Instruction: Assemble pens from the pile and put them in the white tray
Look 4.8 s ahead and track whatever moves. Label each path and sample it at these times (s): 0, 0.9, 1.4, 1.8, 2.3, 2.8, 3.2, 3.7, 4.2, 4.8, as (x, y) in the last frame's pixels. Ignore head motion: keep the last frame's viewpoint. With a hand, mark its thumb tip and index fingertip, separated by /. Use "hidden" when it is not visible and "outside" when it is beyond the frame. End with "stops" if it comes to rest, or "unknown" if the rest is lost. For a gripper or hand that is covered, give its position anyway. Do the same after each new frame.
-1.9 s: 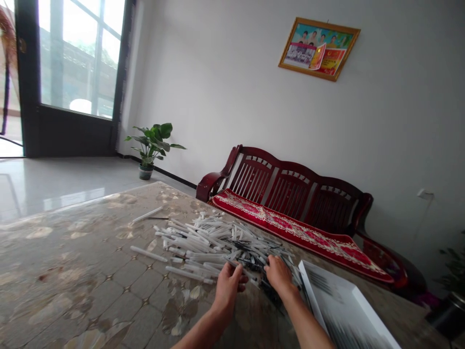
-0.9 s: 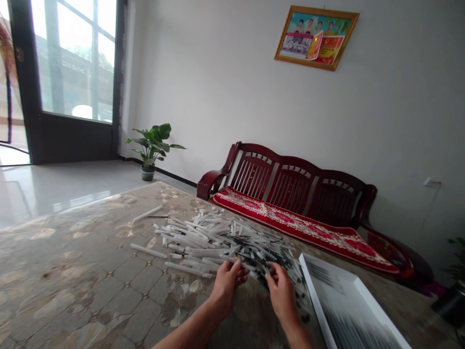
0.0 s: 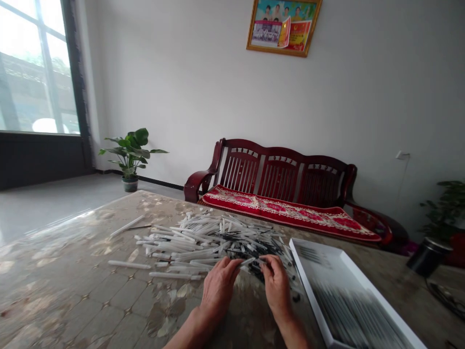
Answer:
translucent white pen barrel: (247, 262) (246, 270) (247, 269) (306, 251) (318, 262) hidden hidden hidden hidden hidden
thin pen ink refill: hidden hidden hidden hidden hidden hidden hidden (252, 248) (247, 263) (257, 269)
left hand: (238, 269)/(244, 264) (238, 274)/(241, 275) (239, 273)/(243, 263) (228, 263)/(230, 249) (227, 264)/(232, 253) (233, 271)/(239, 273) (232, 272)/(234, 282) (234, 269)/(238, 275) (232, 266)/(234, 266) (230, 273)/(237, 268)
right hand: (263, 263)/(259, 260) (256, 272)/(250, 272) (259, 272)/(252, 271) (311, 254)/(307, 253) (329, 269)/(324, 267) (315, 254)/(311, 253) (259, 248)/(257, 248) (254, 251)/(253, 249) (254, 270)/(247, 266) (266, 274)/(262, 271)

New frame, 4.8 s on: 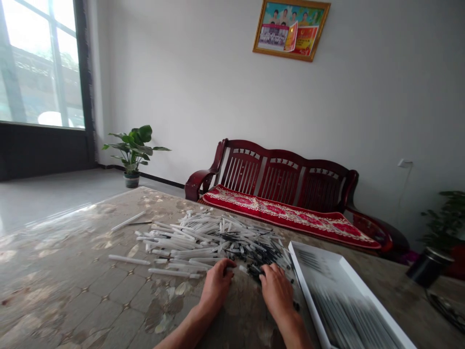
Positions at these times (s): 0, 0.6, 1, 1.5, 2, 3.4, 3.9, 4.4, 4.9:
thin pen ink refill: (256, 270) (261, 260) (265, 265) (252, 269) (252, 269) (248, 264) (250, 267) hidden hidden
left hand: (229, 273)/(236, 268) (230, 269)/(237, 260) (216, 253)/(220, 252) (210, 268)/(213, 265) (213, 269)/(215, 269) (239, 270)/(241, 268) (240, 266)/(242, 267) (226, 256)/(224, 256) (225, 255)/(224, 254)
right hand: (265, 276)/(261, 273) (265, 264)/(261, 258) (268, 264)/(262, 262) (260, 265)/(254, 265) (259, 265)/(254, 264) (246, 272)/(248, 262) (253, 266)/(251, 265) (268, 268)/(263, 266) (267, 274)/(264, 276)

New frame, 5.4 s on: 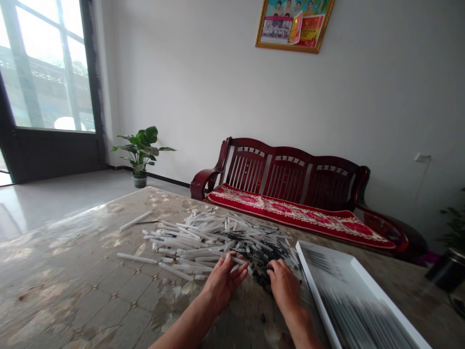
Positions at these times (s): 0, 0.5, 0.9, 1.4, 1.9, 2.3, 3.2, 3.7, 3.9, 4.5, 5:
translucent white pen barrel: (234, 259) (232, 259) (233, 259) (235, 261) (238, 262) (240, 264) (242, 264) (243, 265) (244, 266) (245, 262) (243, 284)
small dark pen tip: hidden (264, 263) (253, 265) (252, 266) (251, 266) hidden hidden hidden hidden hidden hidden
left hand: (233, 254)/(233, 254) (235, 257)/(234, 255) (236, 260)/(236, 257) (239, 260)/(237, 258) (241, 257)/(240, 260) (242, 259)/(243, 262) (244, 260)/(244, 262) (244, 261)/(244, 264) (244, 261)/(244, 264) (242, 256)/(245, 266) (249, 266)/(247, 279)
right hand: (271, 271)/(268, 270) (265, 263)/(261, 262) (253, 266)/(253, 265) (254, 268)/(252, 268) (253, 264)/(251, 269) (253, 265)/(250, 273) (254, 265)/(251, 277) (253, 267)/(251, 279) (253, 266)/(250, 280) (262, 265)/(258, 278) (262, 264)/(255, 264)

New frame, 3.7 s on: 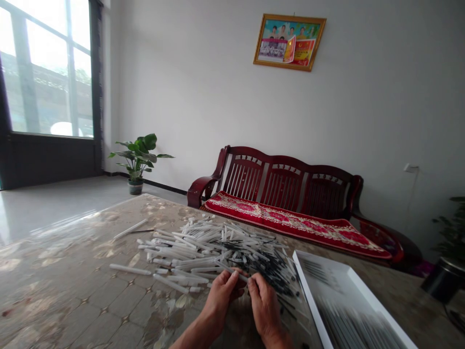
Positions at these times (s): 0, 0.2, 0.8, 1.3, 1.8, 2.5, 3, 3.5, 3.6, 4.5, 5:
translucent white pen barrel: (240, 276) (240, 277) (242, 272) (239, 296) (228, 263) (237, 266) (238, 269) (240, 270) (240, 271) (242, 273) (315, 267)
left hand: (241, 271)/(241, 275) (241, 272)/(241, 275) (238, 266)/(241, 277) (245, 277)/(244, 291) (227, 263)/(225, 260) (234, 265)/(229, 264) (236, 267)/(231, 267) (239, 271)/(234, 269) (239, 271)/(235, 270) stops
right hand: (250, 278)/(248, 291) (250, 277)/(247, 292) (259, 276)/(255, 290) (258, 275)/(252, 275) (251, 282)/(240, 271) (259, 267)/(261, 265) (253, 270)/(254, 268) (254, 273)/(255, 272) (254, 273)/(255, 272) (259, 279)/(255, 276) (319, 273)/(316, 274)

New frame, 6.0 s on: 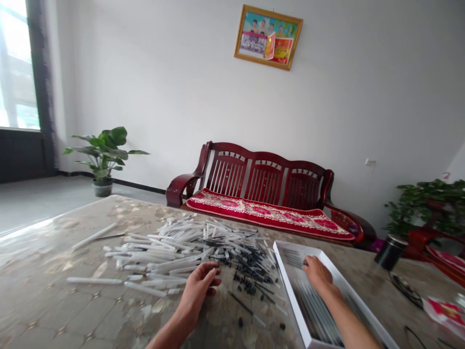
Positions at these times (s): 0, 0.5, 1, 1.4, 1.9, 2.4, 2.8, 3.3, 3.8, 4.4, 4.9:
translucent white pen barrel: hidden hidden hidden (218, 274) (203, 270) (209, 268) (209, 270) (215, 274) (213, 277) (205, 267) (204, 267)
thin pen ink refill: hidden hidden hidden hidden hidden (240, 295) (238, 280) (227, 278) hidden hidden hidden
left hand: (221, 268)/(219, 267) (199, 260)/(205, 276) (218, 271)/(218, 286) (222, 271)/(224, 274) (209, 255)/(212, 264) (214, 258)/(213, 264) (214, 262)/(213, 265) (223, 268)/(220, 271) (221, 268)/(219, 270) (209, 264)/(209, 264) (214, 266)/(212, 265)
right hand: (305, 264)/(304, 265) (212, 273)/(208, 266) (226, 270)/(222, 271) (228, 270)/(226, 266) (247, 270)/(244, 266) (244, 295)/(242, 295) (241, 280)/(239, 281) (231, 277)/(231, 279) (224, 284)/(230, 257) (247, 282)/(242, 280) (241, 275)/(238, 275)

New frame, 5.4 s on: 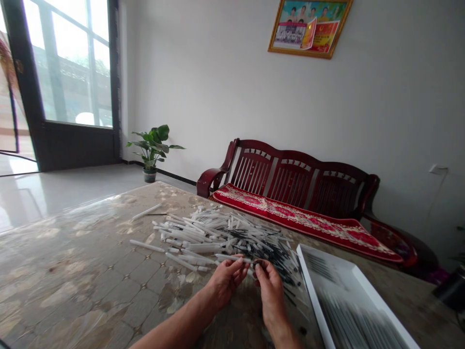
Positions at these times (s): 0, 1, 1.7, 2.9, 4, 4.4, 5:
translucent white pen barrel: (234, 258) (237, 259) (238, 260) (239, 262) (246, 264) (246, 270) (242, 261)
left hand: (244, 259)/(240, 257) (247, 260)/(243, 260) (249, 262)/(245, 263) (251, 265)/(247, 266) (250, 261)/(252, 265) (250, 258)/(258, 284) (241, 249)/(239, 253)
right hand: (257, 264)/(255, 262) (255, 265)/(252, 266) (260, 263)/(251, 273) (258, 264)/(253, 278) (267, 262)/(263, 275) (265, 265)/(262, 274) (261, 300)/(262, 312)

